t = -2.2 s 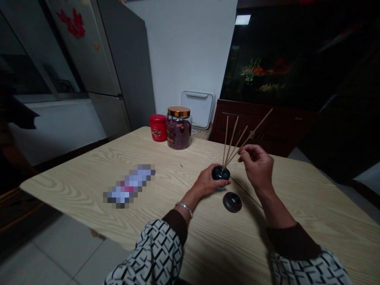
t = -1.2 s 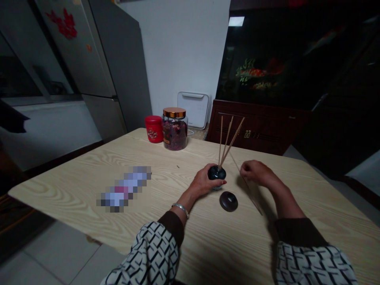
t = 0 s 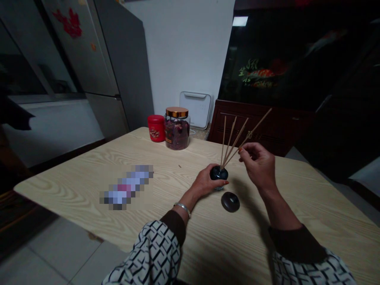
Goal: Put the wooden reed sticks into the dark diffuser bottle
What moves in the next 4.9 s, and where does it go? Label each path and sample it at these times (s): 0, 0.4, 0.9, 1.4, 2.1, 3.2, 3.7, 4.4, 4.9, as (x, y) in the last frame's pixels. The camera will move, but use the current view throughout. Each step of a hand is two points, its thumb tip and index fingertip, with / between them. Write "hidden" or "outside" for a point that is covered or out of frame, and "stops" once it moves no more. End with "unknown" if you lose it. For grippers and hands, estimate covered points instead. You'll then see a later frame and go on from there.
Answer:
dark glass diffuser bottle: (219, 177) (219, 176) (219, 176) (223, 161) (229, 164) (229, 164) (222, 166) (219, 177) (220, 177)
wooden reed stick: (248, 138) (233, 142) hidden hidden hidden hidden hidden hidden hidden
left hand: (228, 183)/(221, 167) (227, 183)/(220, 166) (218, 166)/(215, 161) (217, 173)/(215, 164) (246, 131)/(236, 63) (215, 157)/(215, 141) (221, 176)/(213, 158) (226, 185)/(222, 167) (227, 185)/(222, 167)
right hand: (240, 150)/(241, 151) (229, 162)/(229, 166) (218, 184)/(218, 169) (222, 164)/(226, 154) outside (254, 160)/(247, 152) (218, 166)/(222, 159) (260, 172)/(265, 178) (232, 205)/(229, 187)

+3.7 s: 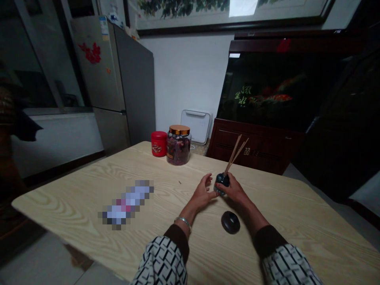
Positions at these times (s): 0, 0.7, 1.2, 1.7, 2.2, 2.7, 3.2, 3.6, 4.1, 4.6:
dark glass diffuser bottle: (221, 184) (219, 195) stops
round dark bottle lid: (230, 222) (230, 222) (230, 219) (231, 174) (223, 181) stops
left hand: (220, 194)/(212, 175) (225, 203)/(221, 185) stops
right hand: (217, 183)/(221, 176) (258, 191)/(263, 197) (232, 225)/(229, 205) (233, 175)/(236, 168) (222, 187)/(223, 174) (223, 191)/(219, 171) (225, 190)/(227, 168) (225, 189)/(231, 167) (224, 188)/(229, 167) (221, 186)/(222, 176)

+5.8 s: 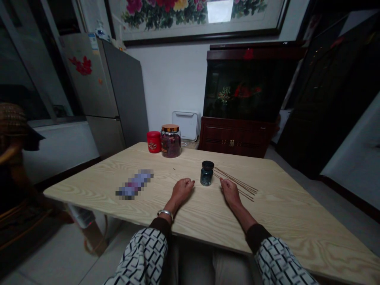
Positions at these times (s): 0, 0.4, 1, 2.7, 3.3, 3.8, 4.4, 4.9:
round dark bottle lid: (208, 165) (208, 165) (208, 165) (207, 165) (208, 165) (208, 164) (218, 176) (215, 188)
left hand: (194, 181)/(188, 189) (193, 184)/(187, 189) (202, 169)/(193, 180) unknown
right hand: (221, 178)/(224, 189) (221, 179)/(224, 189) (225, 166)/(229, 181) (202, 165)/(209, 162) (206, 170)/(202, 161) (204, 171)/(202, 159) (214, 178)/(222, 172) (227, 180)/(227, 181)

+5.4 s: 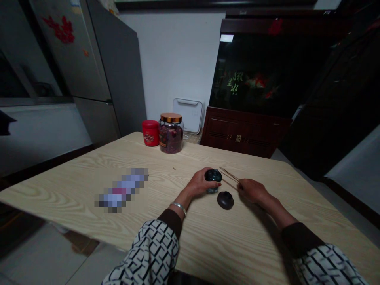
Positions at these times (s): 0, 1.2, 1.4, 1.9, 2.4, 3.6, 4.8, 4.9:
wooden reed stick: (237, 188) (226, 149) (224, 149) (224, 149) (224, 149) (224, 149) (224, 149) hidden
wooden reed stick: hidden hidden hidden (233, 188) (260, 142) (230, 149) hidden hidden
wooden reed stick: hidden hidden hidden hidden hidden (240, 178) (225, 147) (225, 147)
right hand: (242, 189)/(241, 190) (222, 163)/(221, 163) (233, 176)/(232, 177) (238, 190)/(236, 187) (257, 145)/(259, 145) (240, 183)/(238, 183) (228, 155)/(230, 158) (233, 159)/(234, 162)

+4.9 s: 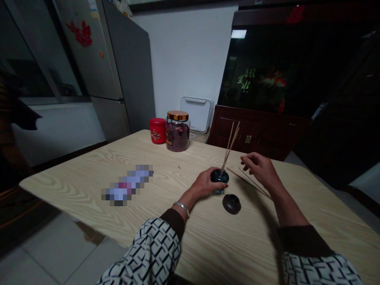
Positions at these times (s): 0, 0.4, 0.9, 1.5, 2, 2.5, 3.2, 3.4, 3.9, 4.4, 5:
wooden reed stick: (254, 183) (254, 182) (252, 159) (252, 143) (239, 148) (239, 148) (239, 148) (239, 148) hidden hidden hidden
wooden reed stick: hidden hidden hidden hidden (247, 187) (255, 185) (260, 142) (253, 143) (241, 149) stops
wooden reed stick: hidden hidden hidden hidden hidden hidden (257, 184) (257, 184) (257, 184) (258, 182) (258, 144)
right hand: (242, 160)/(243, 163) (252, 183)/(250, 184) (253, 161)/(251, 158) (243, 151)/(245, 149) (248, 181)/(247, 182) (247, 175)/(247, 176) (251, 148)/(255, 147) (242, 152)/(247, 151) (259, 179)/(260, 179) (257, 182)/(260, 184) (250, 150)/(253, 148)

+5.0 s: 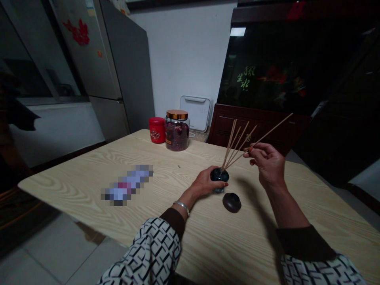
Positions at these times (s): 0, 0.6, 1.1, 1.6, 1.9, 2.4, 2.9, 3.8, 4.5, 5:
dark glass diffuser bottle: (219, 179) (220, 179) (223, 174) (226, 164) (226, 164) (226, 164) (226, 164) (225, 176) (224, 180) (222, 180)
wooden reed stick: (259, 141) (232, 149) hidden hidden hidden hidden hidden hidden hidden hidden
left hand: (227, 185)/(222, 170) (227, 185)/(222, 169) (222, 187)/(213, 164) (217, 177)/(217, 168) (222, 162)/(220, 137) (230, 133)/(223, 84) (221, 154)/(217, 124) (226, 186)/(219, 165) (230, 191)/(226, 174) (229, 190)/(226, 172)
right hand: (250, 148)/(253, 146) (224, 168)/(228, 164) (222, 175)/(223, 165) unknown

